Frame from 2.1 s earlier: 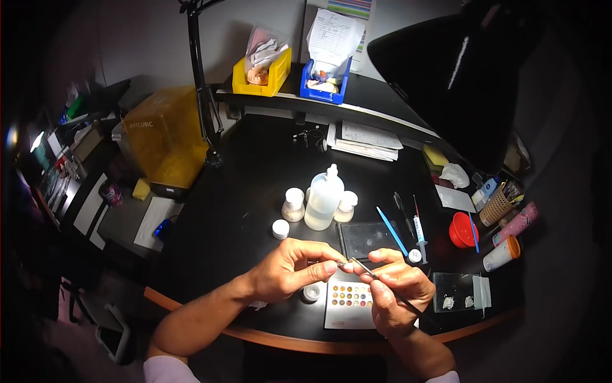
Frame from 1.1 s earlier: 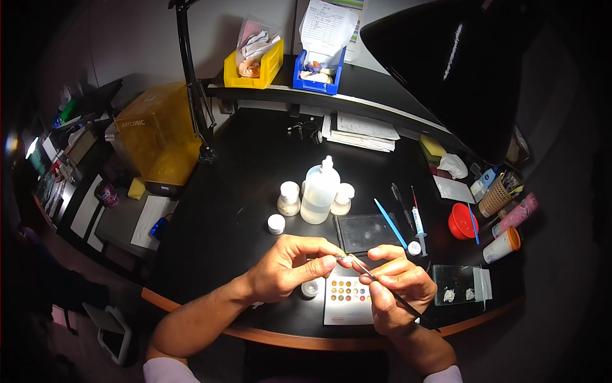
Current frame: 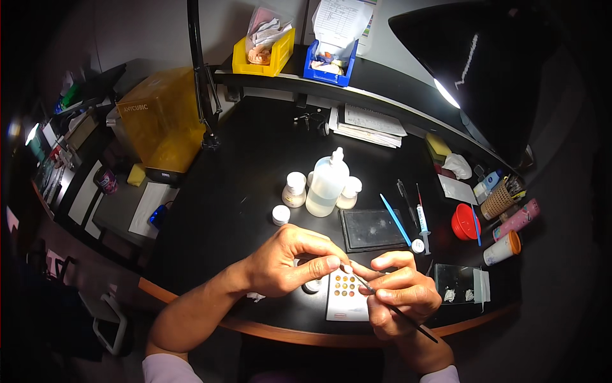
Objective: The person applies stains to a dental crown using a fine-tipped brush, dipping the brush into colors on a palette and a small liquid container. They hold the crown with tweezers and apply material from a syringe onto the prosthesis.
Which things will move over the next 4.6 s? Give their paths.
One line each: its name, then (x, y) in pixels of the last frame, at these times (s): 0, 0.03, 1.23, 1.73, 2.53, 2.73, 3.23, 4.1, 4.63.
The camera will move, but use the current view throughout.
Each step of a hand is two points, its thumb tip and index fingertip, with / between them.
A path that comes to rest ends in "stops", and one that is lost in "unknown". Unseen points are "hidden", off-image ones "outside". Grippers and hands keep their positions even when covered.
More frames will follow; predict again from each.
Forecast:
thin black fine-tipped brush: (393, 307) (393, 307) (404, 289) (389, 293) (384, 296) (388, 296) (402, 281) stops
small white dental crown: (347, 269) (347, 269) (352, 260) (354, 250) (354, 253) (356, 255) (356, 260) stops
left hand: (338, 263)/(350, 267) (338, 264)/(350, 267) (338, 257)/(344, 262) (343, 260)/(348, 275) (337, 264)/(340, 277) (338, 265)/(345, 271) (343, 270)/(349, 277) stops
right hand: (362, 292)/(376, 293) (362, 292)/(375, 294) (379, 278)/(389, 274) (368, 274)/(378, 273) (362, 280)/(373, 276) (371, 281)/(380, 278) (382, 274)/(392, 271) stops

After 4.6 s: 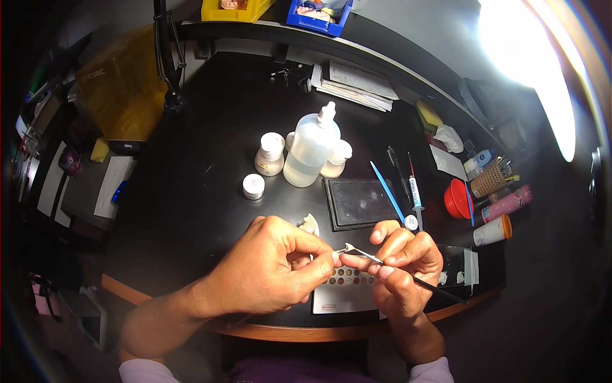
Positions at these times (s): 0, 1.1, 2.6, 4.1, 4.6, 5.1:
thin black fine-tipped brush: (407, 276) (411, 282) (397, 315) (392, 320) (399, 326) (399, 308)
metal tweezers: (339, 251) (341, 251) (339, 260) (337, 264) stops
small white dental crown: (348, 247) (350, 247) (346, 265) (345, 274) (345, 278) (341, 278)
left hand: (331, 260)/(334, 266) (332, 260)/(335, 265) (337, 261)/(340, 260) (338, 269)/(345, 261) (338, 272)/(347, 262) (330, 276)/(344, 265)
right hand: (381, 266)/(394, 264) (385, 271)/(396, 268) (363, 298)/(381, 300) (364, 305)/(377, 307) (370, 311)/(381, 313) (371, 298)/(382, 298)

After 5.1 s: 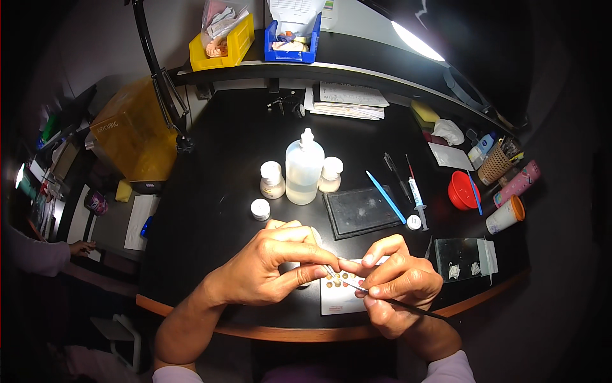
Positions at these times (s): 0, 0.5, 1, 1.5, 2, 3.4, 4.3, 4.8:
thin black fine-tipped brush: (392, 302) (392, 302) (395, 308) (392, 306) (393, 308) (398, 306) (394, 314) (396, 316)

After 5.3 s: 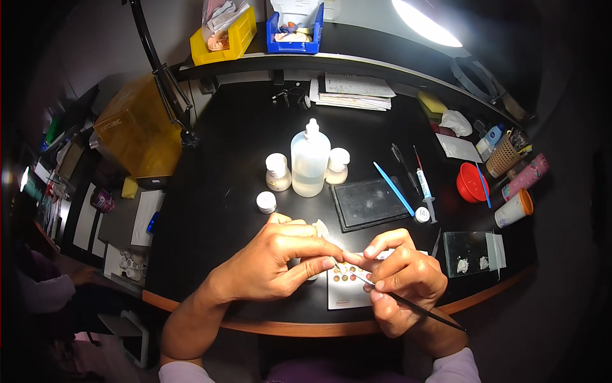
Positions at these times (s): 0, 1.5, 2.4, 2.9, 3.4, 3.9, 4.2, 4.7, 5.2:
thin black fine-tipped brush: (405, 302) (410, 304) (403, 298) (402, 301) (400, 304) (399, 305) (406, 307) (415, 298) (423, 276)
metal tweezers: (338, 266) (335, 264) (335, 266) (336, 265) (336, 265) (335, 264) (336, 266) (335, 260) (311, 215)
small white dental crown: (345, 275) (340, 273) (341, 275) (341, 273) (341, 273) (340, 273) (341, 275) (342, 267) (320, 217)
left hand: (332, 267)/(344, 259) (335, 270)/(344, 260) (335, 271)/(344, 260) (336, 271)/(346, 259) (337, 270)/(346, 261) (338, 271)/(347, 261) (334, 271)/(345, 261) (333, 262)/(342, 251) (309, 217)/(318, 208)
right hand: (374, 291)/(380, 287) (375, 294)/(384, 292) (374, 287)/(380, 290) (368, 290)/(378, 292) (366, 293)/(375, 293) (368, 296)/(376, 294) (372, 300)/(381, 297) (381, 286)/(391, 282) (393, 260)/(399, 259)

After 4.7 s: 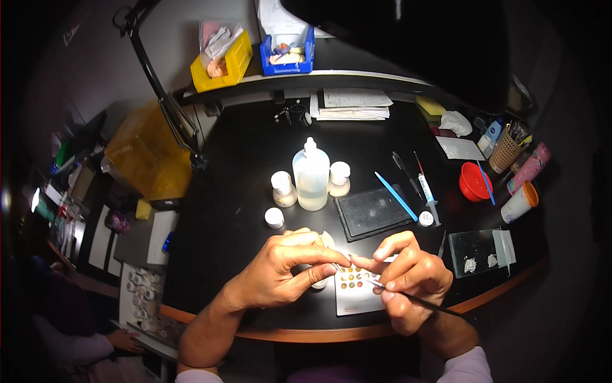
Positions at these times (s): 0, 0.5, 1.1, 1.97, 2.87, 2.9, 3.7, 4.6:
thin black fine-tipped brush: (415, 300) (423, 278) (435, 339) (420, 355) (392, 284) (384, 284) (353, 278) (353, 279)
metal tweezers: (338, 268) (314, 228) (302, 226) (311, 226) (300, 260) (299, 263) (295, 275) (296, 275)
small white dental crown: (345, 275) (323, 229) (312, 229) (322, 228) (311, 208) (311, 209) (321, 217) (319, 219)
left hand: (336, 271)/(345, 260) (313, 230)/(320, 220) (303, 229)/(312, 212) (311, 230)/(318, 213) (304, 226)/(327, 222) (304, 225)/(329, 223) (304, 226)/(336, 246) (304, 228)/(335, 247)
right hand: (383, 291)/(390, 286) (393, 265)/(399, 264) (444, 347)/(455, 319) (433, 366)/(437, 345) (376, 273)/(376, 254) (363, 271)/(364, 252) (332, 261)/(343, 262) (330, 268)/(344, 264)

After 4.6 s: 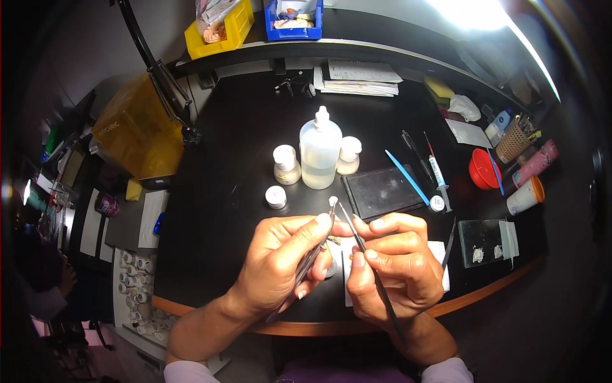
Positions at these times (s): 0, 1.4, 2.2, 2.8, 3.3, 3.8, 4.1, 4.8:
thin black fine-tipped brush: (374, 272) (370, 277) (370, 278) (374, 280) (379, 287) (438, 257) (439, 256) (420, 305)
metal tweezers: (305, 265) hidden (315, 263) (337, 219) (337, 218) (333, 208) (339, 220) (346, 259)
small white dental crown: (333, 200) hidden (338, 204) (344, 206) (342, 206) (341, 200) (350, 224) (353, 268)
right hand: (346, 258)/(364, 254) (342, 266)/(360, 260) (343, 267)/(360, 262) (348, 263)/(363, 261) (355, 269)/(374, 268) (425, 259)/(431, 233) (409, 250)/(419, 237) (384, 294)/(402, 291)

